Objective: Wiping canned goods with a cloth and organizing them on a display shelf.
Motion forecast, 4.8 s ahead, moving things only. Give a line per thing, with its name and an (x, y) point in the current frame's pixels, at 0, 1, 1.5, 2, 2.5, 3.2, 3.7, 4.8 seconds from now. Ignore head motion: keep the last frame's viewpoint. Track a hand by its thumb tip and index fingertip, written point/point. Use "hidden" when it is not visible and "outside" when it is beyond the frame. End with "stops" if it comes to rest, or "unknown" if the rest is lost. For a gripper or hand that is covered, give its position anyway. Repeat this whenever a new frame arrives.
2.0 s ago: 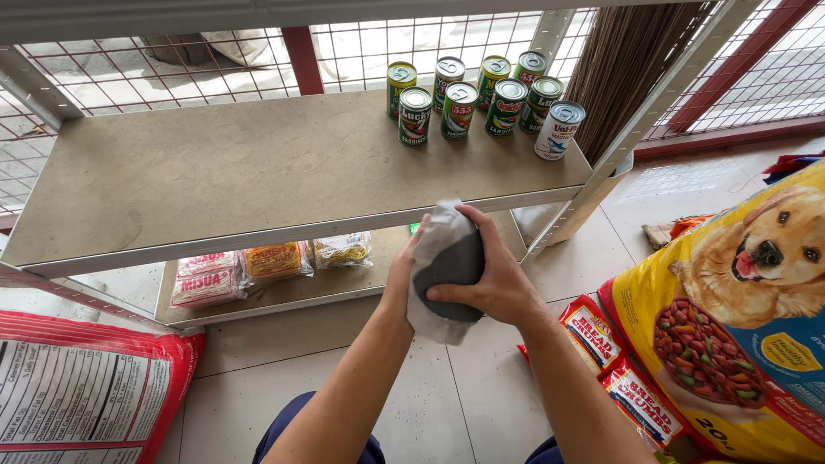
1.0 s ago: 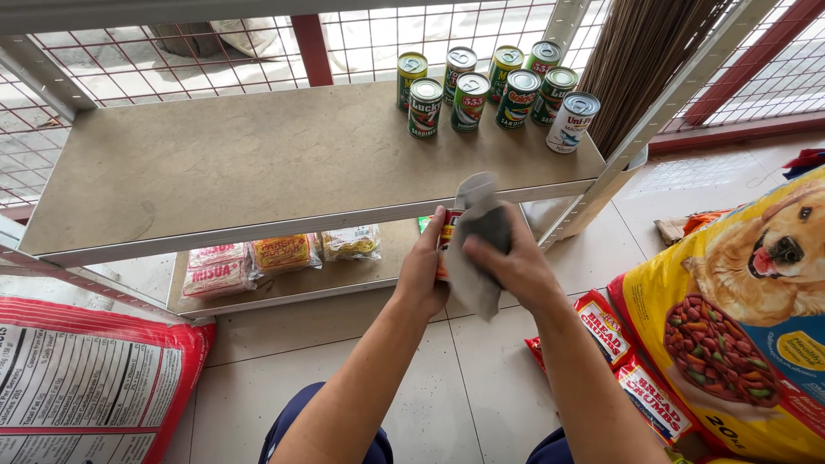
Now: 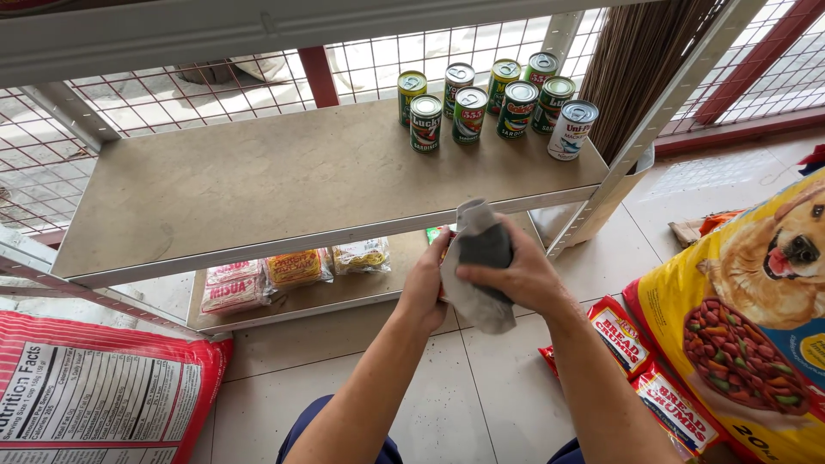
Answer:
gray and white cloth: (481, 264) (489, 255) (514, 244) (504, 242) (510, 247) (525, 239) (472, 271) (486, 264)
red beef loaf can: (449, 250) (450, 273) (458, 269) (454, 269) (456, 267) (451, 258) hidden (448, 263)
left hand: (441, 223)/(461, 241) (447, 230)/(462, 243) (457, 235)/(466, 246) (450, 233)/(461, 249) (447, 228)/(459, 245) (430, 220)/(455, 237) (445, 224)/(455, 243) (438, 224)/(454, 238)
right hand: (452, 281)/(469, 222) (462, 252)/(489, 209) (490, 228)/(530, 195) (483, 229)/(525, 194) (495, 227)/(527, 200) (544, 203)/(540, 214) (444, 286)/(470, 215) (461, 244)/(485, 215)

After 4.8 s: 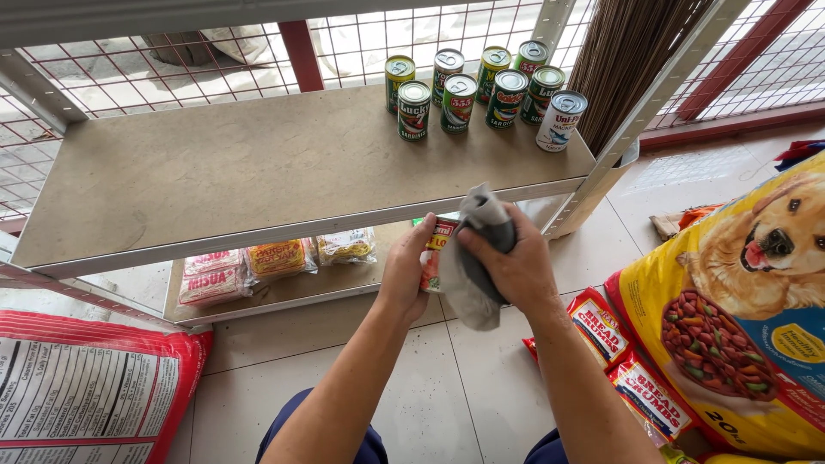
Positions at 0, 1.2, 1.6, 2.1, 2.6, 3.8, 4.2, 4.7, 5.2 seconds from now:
gray and white cloth: (476, 255) (508, 309) (532, 244) outside outside outside outside outside outside
red beef loaf can: (437, 254) (512, 126) stops
green Lucky 7 sardine can: (412, 111) (412, 111) (412, 111) (412, 111) (412, 110) (354, 94) stops
green 555 sardine can: (458, 103) (458, 103) (458, 103) (458, 103) (458, 103) (435, 109) (301, 100) (312, 107) (312, 98)
left hand: (427, 214)/(443, 229) (521, 133)/(497, 104) (438, 98)/(422, 69) (402, 153)/(379, 123) (431, 138)/(400, 105) (451, 120)/(429, 85) (316, 101)/(286, 90) (330, 110)/(300, 92) (410, 87)/(397, 84)
right hand: (450, 235)/(475, 205) (487, 297)/(501, 280) (529, 220)/(544, 198) outside outside outside outside outside outside

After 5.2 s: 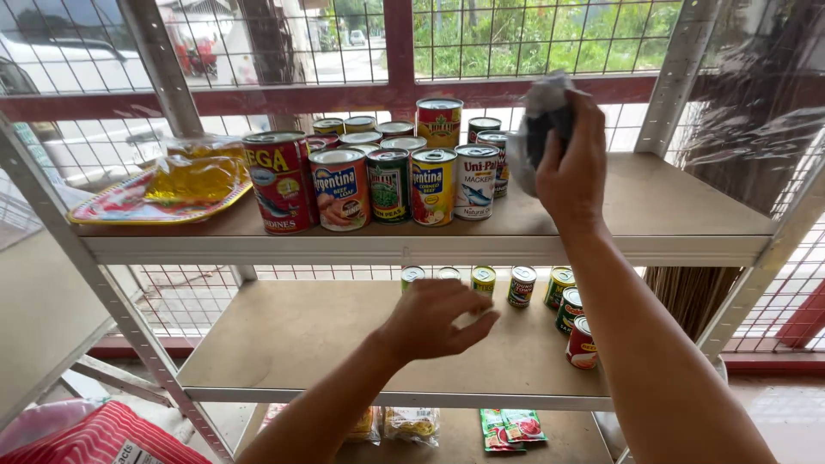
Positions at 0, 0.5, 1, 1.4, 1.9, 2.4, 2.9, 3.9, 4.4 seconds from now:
gray and white cloth: (541, 131) (646, 419) (601, 442) (592, 458) (529, 445) (513, 439) (506, 445) (507, 435) (526, 432)
white Uni-Pak mackerel can: (476, 182) (466, 191) (555, 250) (484, 403) (498, 427) (496, 428) (484, 429) (491, 426) (494, 425)
left hand: (492, 313)/(483, 310) (465, 200)/(460, 162) (571, 262)/(533, 184) (463, 359)/(490, 374) (486, 388)/(490, 398) (489, 387)/(496, 390) (469, 392)/(495, 397) (483, 388)/(499, 408) (468, 378)/(502, 397)
right hand: (554, 132)/(566, 90) (656, 434)/(700, 410) (617, 440)/(621, 420) (620, 428)/(611, 426) (528, 422)/(524, 410) (487, 413)/(499, 420) (482, 413)/(492, 422) (496, 411)/(508, 394) (522, 400)/(519, 413)

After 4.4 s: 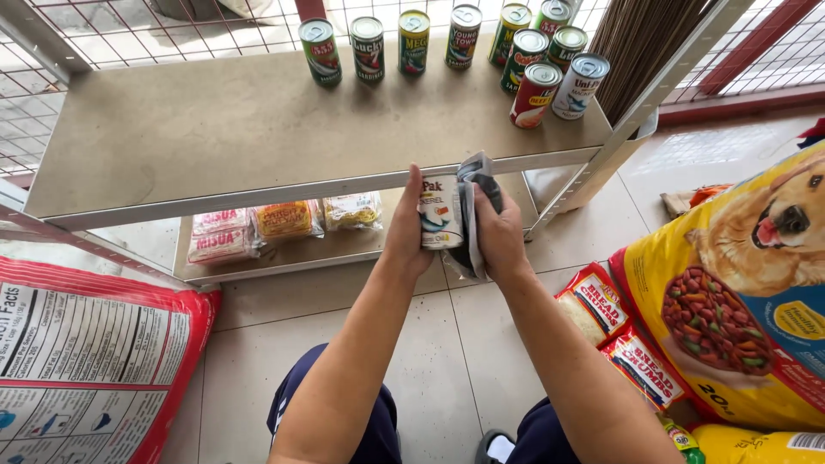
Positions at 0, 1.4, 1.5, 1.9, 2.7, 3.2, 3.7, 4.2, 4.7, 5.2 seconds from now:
gray and white cloth: (474, 213) (458, 217) (480, 206) (515, 193) (480, 196) (479, 206) (508, 204) (483, 201) (488, 203) (511, 201)
white Uni-Pak mackerel can: (440, 211) (449, 236) (449, 238) (426, 197) (443, 211) (441, 221) (432, 194) (457, 236) (454, 231) (447, 203)
left hand: (407, 167)/(448, 182) (443, 184)/(460, 203) (447, 197)/(463, 209) (400, 172)/(431, 177) (436, 179)/(450, 183) (439, 184)/(450, 187) (413, 175)/(429, 180) (446, 185)/(463, 187) (451, 185)/(465, 194) (421, 181)/(462, 180)
right hand: (470, 181)/(467, 196) (433, 278)/(463, 176) (447, 225)/(480, 180) (561, 171)/(534, 165) (457, 218)/(483, 181) (441, 224)/(476, 179) (554, 158)/(528, 171) (449, 189)/(485, 184) (447, 195)/(469, 180) (550, 155)/(514, 156)

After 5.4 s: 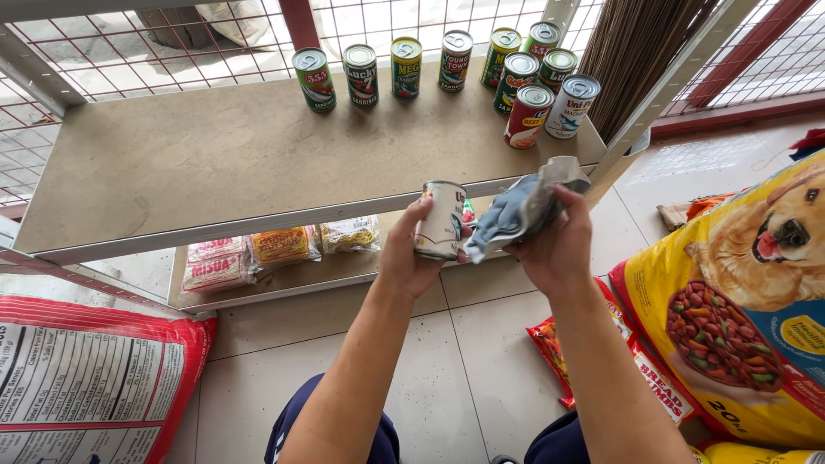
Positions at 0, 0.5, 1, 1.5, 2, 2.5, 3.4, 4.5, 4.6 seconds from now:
gray and white cloth: (522, 210) (477, 213) (456, 231) (509, 223) (460, 227) (494, 213) (516, 214) (508, 205) (514, 210)
white Uni-Pak mackerel can: (440, 220) (445, 247) (448, 211) (435, 222) (447, 234) (460, 248) (438, 221) (466, 247) (467, 243)
left hand: (423, 197)/(447, 197) (447, 210)/(444, 200) (438, 201)/(452, 195) (408, 194)/(441, 196) (445, 199)/(456, 198) (453, 206)/(464, 201) (407, 195)/(449, 200) (450, 213)/(458, 209) (448, 210)/(456, 205)
right hand: (563, 179)/(535, 195) (439, 220)/(477, 199) (426, 284)/(466, 179) (549, 177)/(513, 180) (428, 258)/(473, 181) (460, 213)/(492, 212) (569, 193)/(536, 184) (474, 206)/(513, 179) (515, 187)/(523, 187)

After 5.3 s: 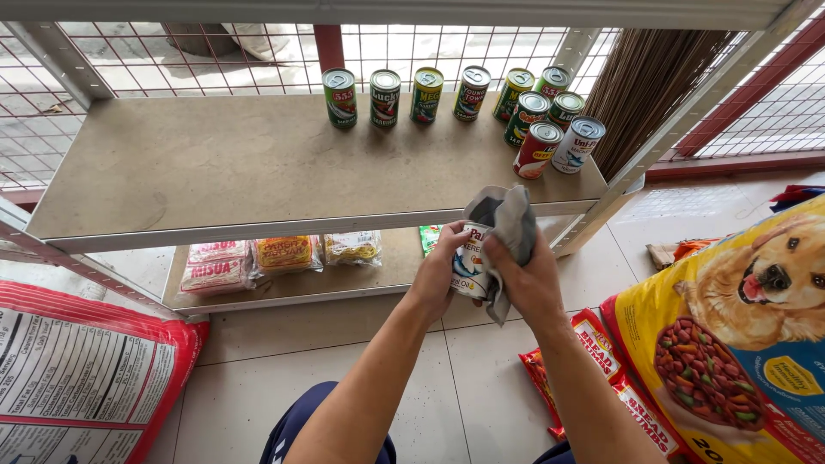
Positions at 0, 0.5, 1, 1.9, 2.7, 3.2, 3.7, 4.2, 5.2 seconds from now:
gray and white cloth: (507, 238) (485, 253) (518, 245) (491, 249) (540, 246) (470, 252) (502, 227) (515, 238) (498, 238)
white Uni-Pak mackerel can: (473, 260) (458, 262) (459, 249) (465, 270) (456, 246) (449, 263) (474, 267) (479, 268) (469, 273)
left hand: (461, 227)/(470, 220) (459, 227)/(467, 221) (445, 219)/(456, 223) (464, 230)/(472, 233) (435, 208)/(463, 228) (455, 234)/(453, 225) (467, 237)/(470, 233) (476, 237)/(478, 235) (466, 232)/(467, 225)
right hand: (476, 237)/(494, 230) (450, 284)/(479, 227) (556, 206)/(523, 208) (464, 241)/(488, 230) (578, 217)/(561, 210) (448, 273)/(478, 215) (485, 222)/(505, 220) (507, 216)/(515, 227) (462, 241)/(492, 211)

